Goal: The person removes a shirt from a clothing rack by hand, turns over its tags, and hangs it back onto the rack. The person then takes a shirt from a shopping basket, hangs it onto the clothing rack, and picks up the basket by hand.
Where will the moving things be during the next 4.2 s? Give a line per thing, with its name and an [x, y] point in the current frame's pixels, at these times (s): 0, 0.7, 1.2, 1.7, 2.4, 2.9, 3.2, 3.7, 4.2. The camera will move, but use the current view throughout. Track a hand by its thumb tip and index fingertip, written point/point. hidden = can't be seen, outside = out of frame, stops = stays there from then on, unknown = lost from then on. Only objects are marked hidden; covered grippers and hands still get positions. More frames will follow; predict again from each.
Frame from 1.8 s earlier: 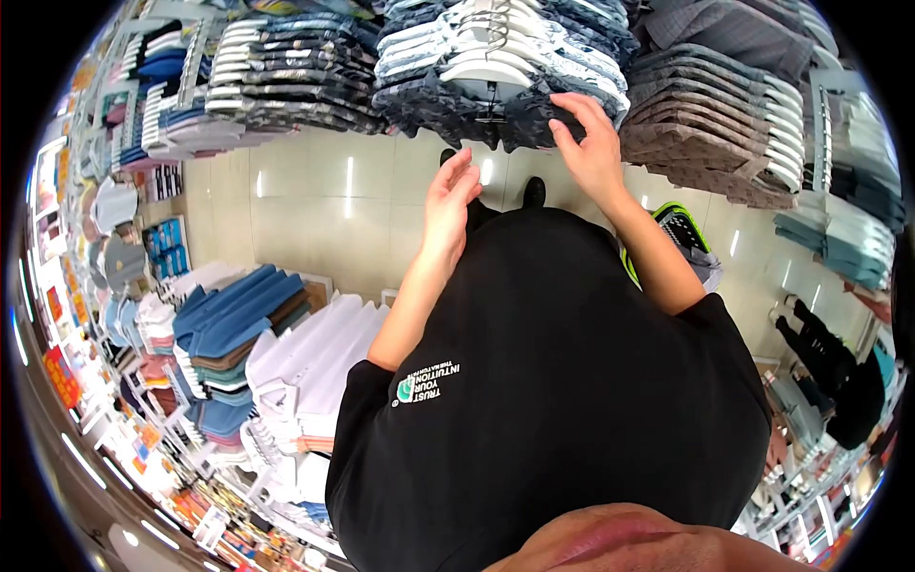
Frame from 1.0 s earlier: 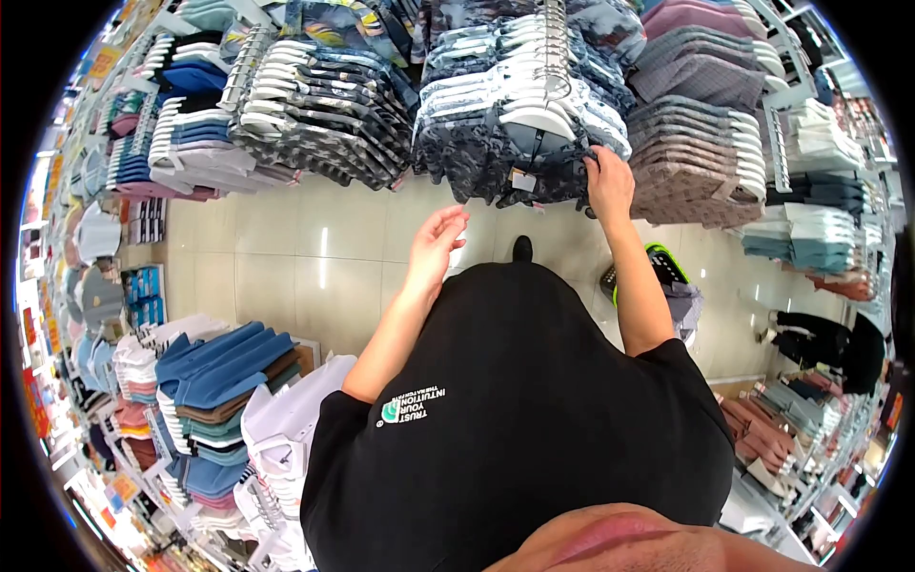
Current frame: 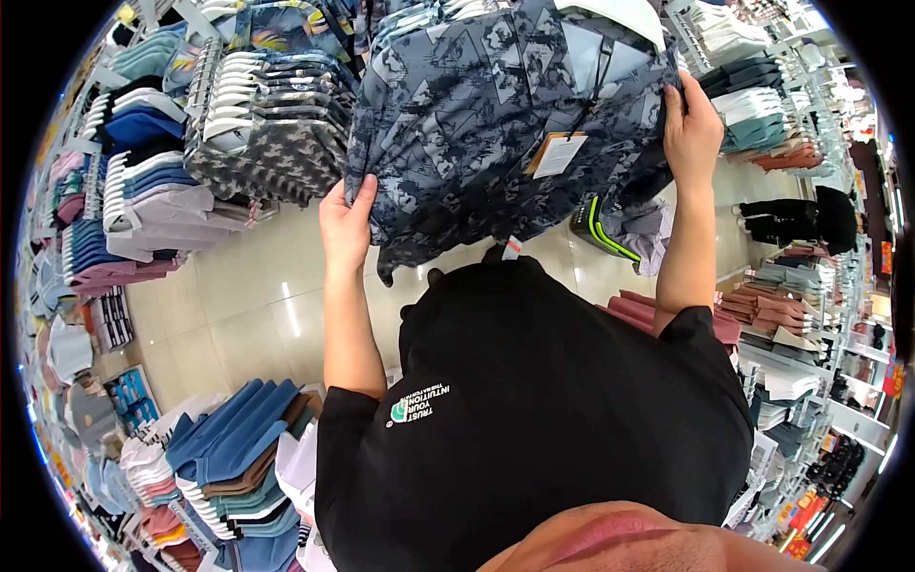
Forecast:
dark blue patterned shirt on hanger: [503, 132] [506, 124] [501, 126] [509, 95] [498, 87] stops
left hand: [371, 175]/[378, 176] [398, 198]/[400, 201] [429, 177]/[417, 167] [454, 52]/[444, 44] [487, 18]/[486, 25] [491, 11]/[487, 13] [490, 11]/[487, 3] [485, 20]/[487, 7] [422, 67]/[418, 60]
right hand: [666, 84]/[673, 71] [629, 91]/[631, 77] [576, 91]/[575, 79] [565, 79]/[562, 67] [552, 66]/[553, 55] [524, 16]/[521, 8] [512, 18]/[513, 8] [513, 20]/[513, 7] [528, 56]/[528, 50]

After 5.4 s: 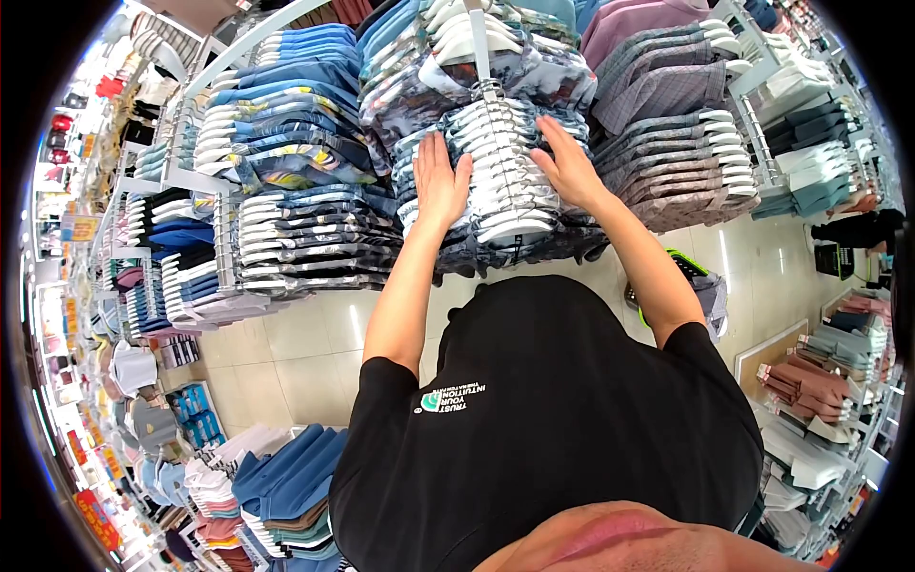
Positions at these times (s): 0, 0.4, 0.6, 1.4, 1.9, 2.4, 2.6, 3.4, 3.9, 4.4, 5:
left hand: [468, 157]/[435, 133] [476, 111]/[470, 88] [486, 115]/[470, 88] [492, 119]/[466, 92] unknown
right hand: [535, 154]/[542, 121] [516, 110]/[505, 87] [517, 111]/[505, 90] [518, 108]/[505, 89] [560, 202]/[560, 174] [569, 212]/[569, 190] [579, 243]/[593, 217] [634, 411]/[631, 412] [646, 386]/[645, 383] [673, 359]/[673, 359] [634, 287]/[633, 286]

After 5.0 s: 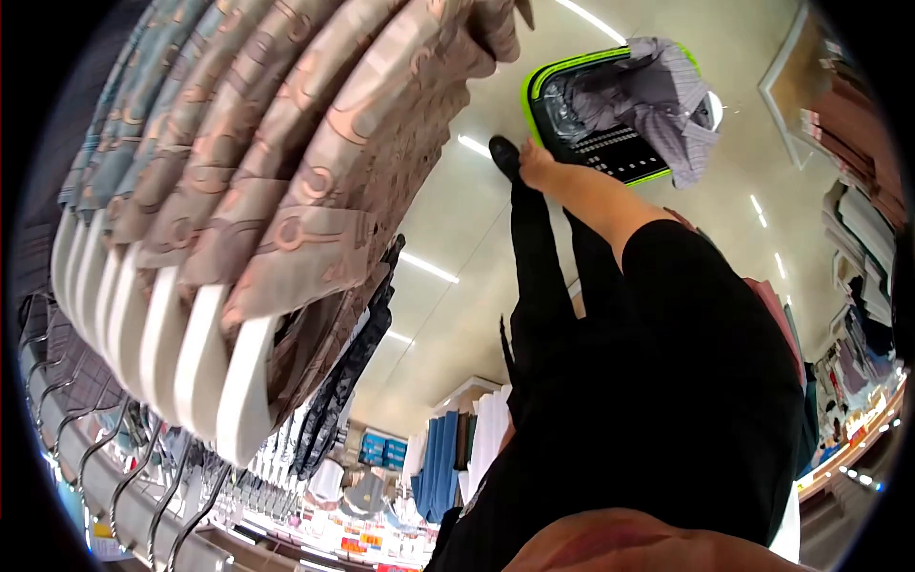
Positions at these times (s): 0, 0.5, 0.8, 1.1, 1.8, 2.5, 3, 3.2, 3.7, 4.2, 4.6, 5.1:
purple plaid shirt on hanger: [655, 103] [655, 103] [655, 103] [655, 103] [655, 103] [623, 104] [607, 91] [601, 87] [608, 86] [706, 68] hidden hidden
black and green shopping basket: [608, 120] [622, 115] [631, 115] [634, 112] [620, 94] [573, 79] stops
left hand: [481, 396]/[493, 396] [489, 397]/[497, 396] [492, 403]/[498, 401] [501, 396]/[504, 395] [509, 346]/[508, 347] unknown
right hand: [529, 176]/[529, 170] [576, 171]/[575, 164] [659, 170]/[646, 147] [655, 134]/[661, 123] [585, 92]/[588, 77] [665, 155]/[667, 149] [655, 128]/[658, 129] [644, 120]/[649, 120] [671, 111]/[676, 101] [828, 79]/[821, 62] unknown

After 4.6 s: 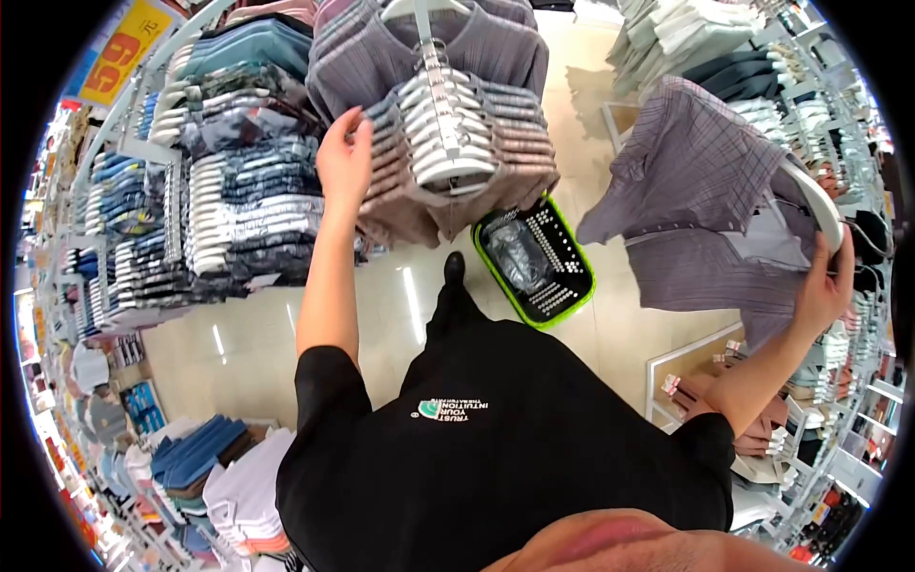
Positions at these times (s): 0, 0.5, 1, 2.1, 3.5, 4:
purple plaid shirt on hanger: [708, 207] [640, 106] [552, 67] [447, 52] [410, 68] [410, 68]
left hand: [368, 126]/[362, 115] [431, 74]/[432, 85] [415, 74]/[415, 77] [380, 22]/[377, 39] [367, 28]/[339, 14] [320, 160]/[313, 151]
right hand: [818, 231]/[831, 216] [718, 68]/[708, 42] [558, 21]/[544, 2] [451, 7]/outside [501, 23]/outside [604, 259]/[607, 265]

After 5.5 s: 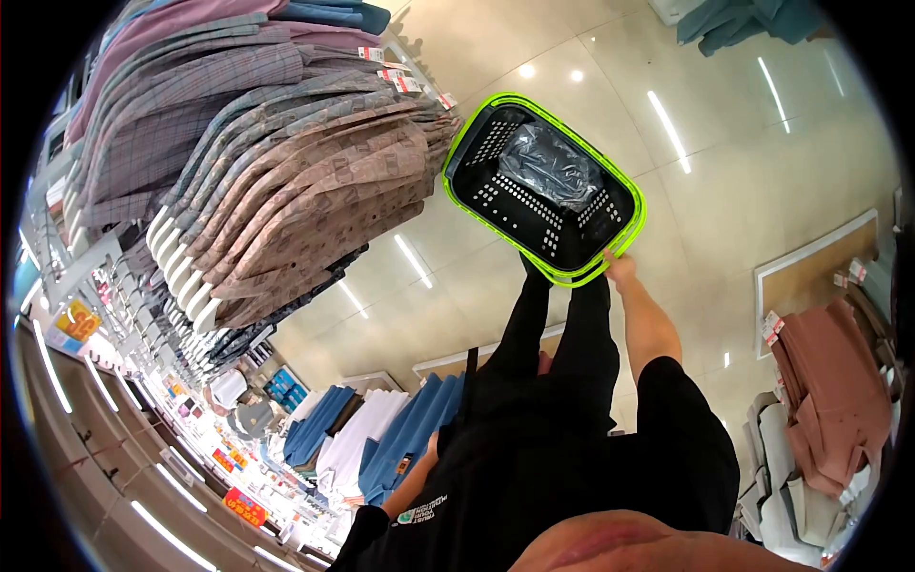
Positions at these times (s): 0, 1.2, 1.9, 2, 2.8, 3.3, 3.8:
black and green shopping basket: [542, 189] [593, 140] [559, 49] [562, 52] [618, 122] [614, 105] [629, 76]
left hand: [457, 429]/[454, 428] [469, 373]/[470, 367] [454, 305]/[463, 304] [460, 305]/[471, 307] [457, 337]/[463, 343] [468, 332]/[469, 347] [484, 334]/[486, 344]
right hand: [601, 251]/[605, 254] [608, 153]/[607, 161] [607, 92]/[604, 96] [611, 109]/[608, 113] [667, 212]/[676, 214] [651, 185]/[674, 191] [672, 166]/[676, 170]

